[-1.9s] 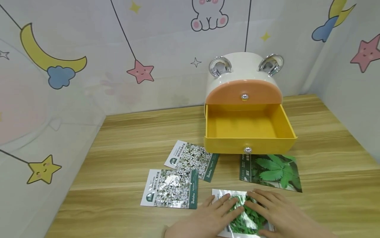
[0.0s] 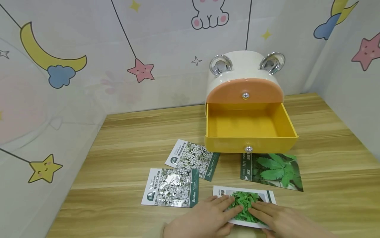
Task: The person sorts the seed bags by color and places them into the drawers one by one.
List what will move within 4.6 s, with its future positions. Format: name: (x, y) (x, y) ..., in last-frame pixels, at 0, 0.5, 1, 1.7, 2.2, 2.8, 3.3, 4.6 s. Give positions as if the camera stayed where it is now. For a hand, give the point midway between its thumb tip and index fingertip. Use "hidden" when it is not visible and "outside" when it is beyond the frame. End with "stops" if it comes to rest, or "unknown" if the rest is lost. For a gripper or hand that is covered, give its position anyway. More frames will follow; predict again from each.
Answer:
white seed bag with green herb picture: (245, 206) (243, 199) (243, 194) (245, 187) (246, 184) (249, 176) (250, 163) (252, 131)
left hand: (235, 213) (229, 199) (227, 192) (224, 188) (221, 184) (212, 175) (211, 164) (225, 137)
right hand: (247, 219) (248, 208) (250, 207) (263, 193) (268, 193) (285, 187) unknown

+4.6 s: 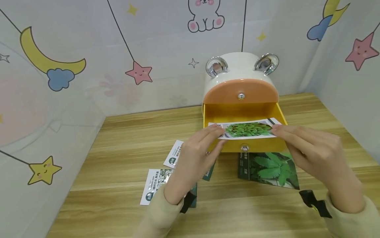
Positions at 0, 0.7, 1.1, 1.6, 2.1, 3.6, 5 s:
white seed bag with green herb picture: (246, 130) (245, 125) (245, 124) (245, 122) (245, 121) (243, 125) (243, 124)
left hand: (221, 136) (224, 133) (224, 129) (225, 126) (225, 125) (230, 131) (232, 144)
right hand: (273, 134) (268, 128) (267, 127) (265, 124) (264, 122) (263, 125) (270, 144)

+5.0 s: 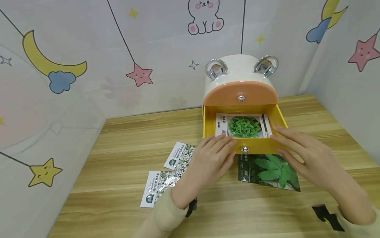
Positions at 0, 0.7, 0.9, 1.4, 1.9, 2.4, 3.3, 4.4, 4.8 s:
left hand: (232, 146) (233, 158) (237, 163) (245, 172) (249, 181) (252, 182) (255, 176) stops
right hand: (270, 145) (271, 154) (270, 157) (270, 169) (271, 177) (271, 179) (272, 179) (272, 178) (275, 176)

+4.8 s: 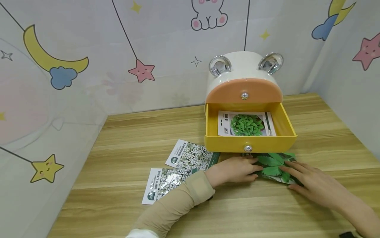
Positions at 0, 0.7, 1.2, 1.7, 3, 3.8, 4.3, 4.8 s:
dark green seed bag with fern-like leaves: (271, 167) (270, 166) (271, 166) (271, 169) (272, 173) (271, 166) (267, 161) (263, 146)
left hand: (256, 172) (256, 173) (255, 173) (252, 172) (245, 173) (247, 169) (241, 163) (235, 149)
right hand: (278, 175) (285, 178) (287, 176) (289, 175) (301, 179) (308, 173) (310, 168) (310, 157)

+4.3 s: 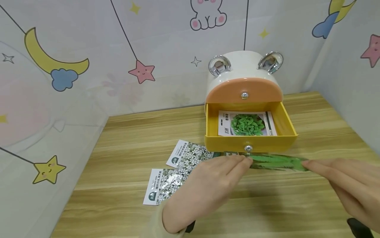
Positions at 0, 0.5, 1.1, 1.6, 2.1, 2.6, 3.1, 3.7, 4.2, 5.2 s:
dark green seed bag with fern-like leaves: (265, 161) (262, 146) (255, 130) (251, 127) (249, 125) (248, 123) (248, 122) (249, 121) (247, 125) (246, 125)
left hand: (241, 163) (235, 149) (229, 135) (227, 132) (229, 128) (231, 126) (232, 125) (231, 125) (232, 126) (224, 131)
right hand: (310, 168) (310, 156) (291, 137) (283, 132) (275, 128) (271, 123) (269, 124) (268, 122) (266, 123) (257, 138)

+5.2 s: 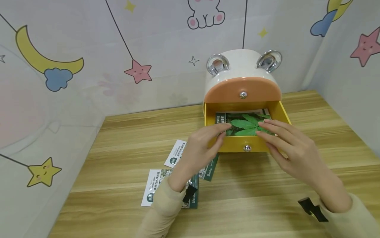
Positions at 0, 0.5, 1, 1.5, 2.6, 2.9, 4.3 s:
left hand: (223, 131) (211, 121) (207, 111) (208, 102) (207, 90) stops
right hand: (256, 138) (248, 149) (240, 155) (238, 153) (238, 152) (239, 152) (240, 146)

